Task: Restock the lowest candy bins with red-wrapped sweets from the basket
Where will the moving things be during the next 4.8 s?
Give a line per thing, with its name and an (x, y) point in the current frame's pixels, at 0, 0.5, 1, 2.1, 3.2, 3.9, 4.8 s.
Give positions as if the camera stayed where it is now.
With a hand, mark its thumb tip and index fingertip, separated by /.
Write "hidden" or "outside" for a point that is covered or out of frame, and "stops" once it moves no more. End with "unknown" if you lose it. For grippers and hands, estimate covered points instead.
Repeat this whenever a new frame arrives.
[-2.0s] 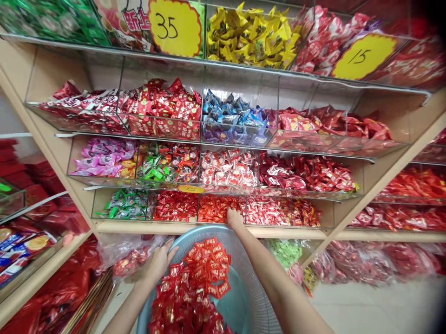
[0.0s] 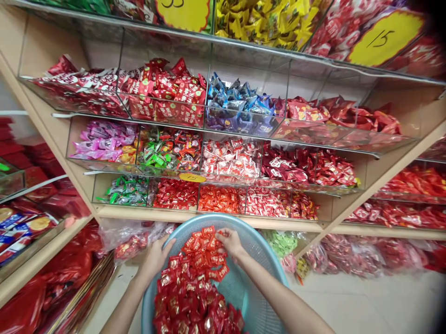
small orange-red wrapped sweet: (220, 234) (219, 247) (220, 250) hidden hidden hidden hidden
right hand: (215, 234)/(217, 234) (219, 241)/(224, 243) (218, 245)/(223, 247) (217, 231)/(215, 227) (228, 249)/(229, 242) (209, 245)/(208, 235) (226, 250)/(226, 240)

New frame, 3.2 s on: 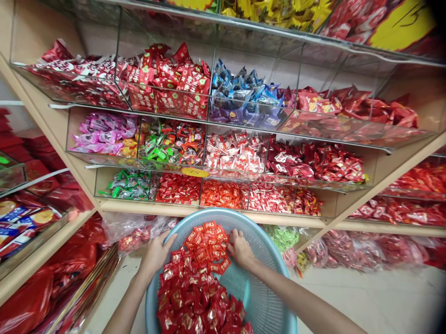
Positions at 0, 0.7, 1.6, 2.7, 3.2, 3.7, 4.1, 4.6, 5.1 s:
small orange-red wrapped sweet: hidden hidden hidden hidden hidden (233, 195) (225, 238) (229, 235) (228, 234)
right hand: (230, 243)/(231, 237) (211, 239)/(210, 229) (228, 244)/(228, 235) (228, 208)/(228, 201) (227, 209)/(230, 203) (231, 198)/(232, 194) (219, 240)/(221, 242) (225, 236)/(225, 235) (224, 235)/(223, 231)

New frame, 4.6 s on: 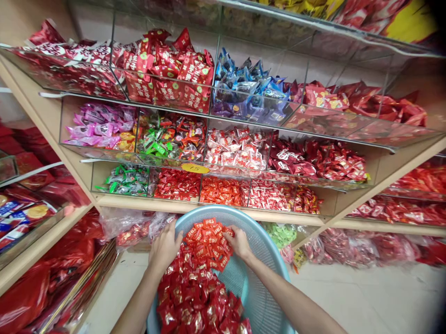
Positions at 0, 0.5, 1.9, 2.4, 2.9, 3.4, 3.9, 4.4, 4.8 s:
small orange-red wrapped sweet: hidden hidden hidden hidden hidden hidden (226, 191) (208, 225) (208, 223)
right hand: (225, 233)/(224, 232) (224, 232)/(223, 228) (217, 237)/(219, 235) (215, 203)/(222, 195) (218, 202)/(223, 198) (219, 205)/(221, 198) (223, 196)/(224, 193) (210, 232)/(208, 225) (211, 225)/(208, 223)

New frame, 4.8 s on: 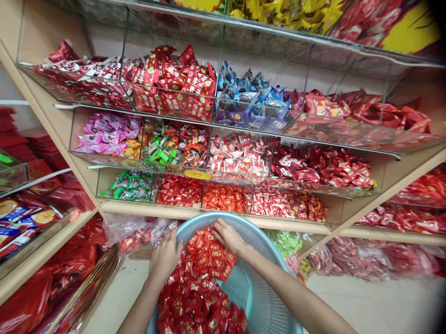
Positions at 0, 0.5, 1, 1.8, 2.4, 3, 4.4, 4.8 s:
small orange-red wrapped sweet: hidden hidden hidden hidden (226, 212) (202, 238) hidden hidden
right hand: (214, 232)/(210, 230) (206, 227)/(205, 225) (226, 203)/(223, 198) (226, 203)/(221, 199) (226, 203)/(226, 199) (202, 240)/(198, 235) (216, 201)/(221, 196) (219, 205)/(231, 190)

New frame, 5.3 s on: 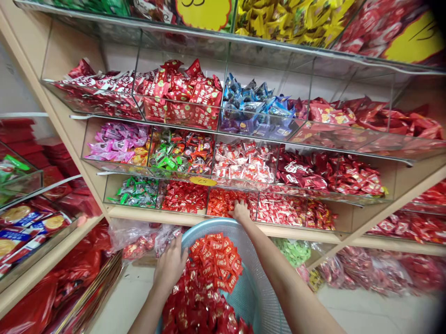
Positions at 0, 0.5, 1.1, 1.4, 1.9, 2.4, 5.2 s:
right hand: (230, 212)/(235, 203) (232, 208)/(235, 205) (233, 208)/(234, 206) (236, 205)/(236, 203) (240, 202)/(238, 200) (238, 199)/(236, 198) unknown

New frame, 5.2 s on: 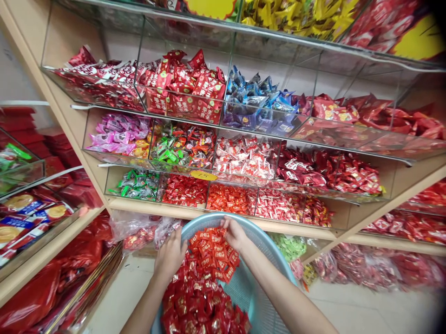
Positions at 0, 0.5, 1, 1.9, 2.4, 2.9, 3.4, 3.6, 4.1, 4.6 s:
small orange-red wrapped sweet: hidden hidden hidden hidden hidden hidden (238, 199) (239, 198) (221, 219) hidden

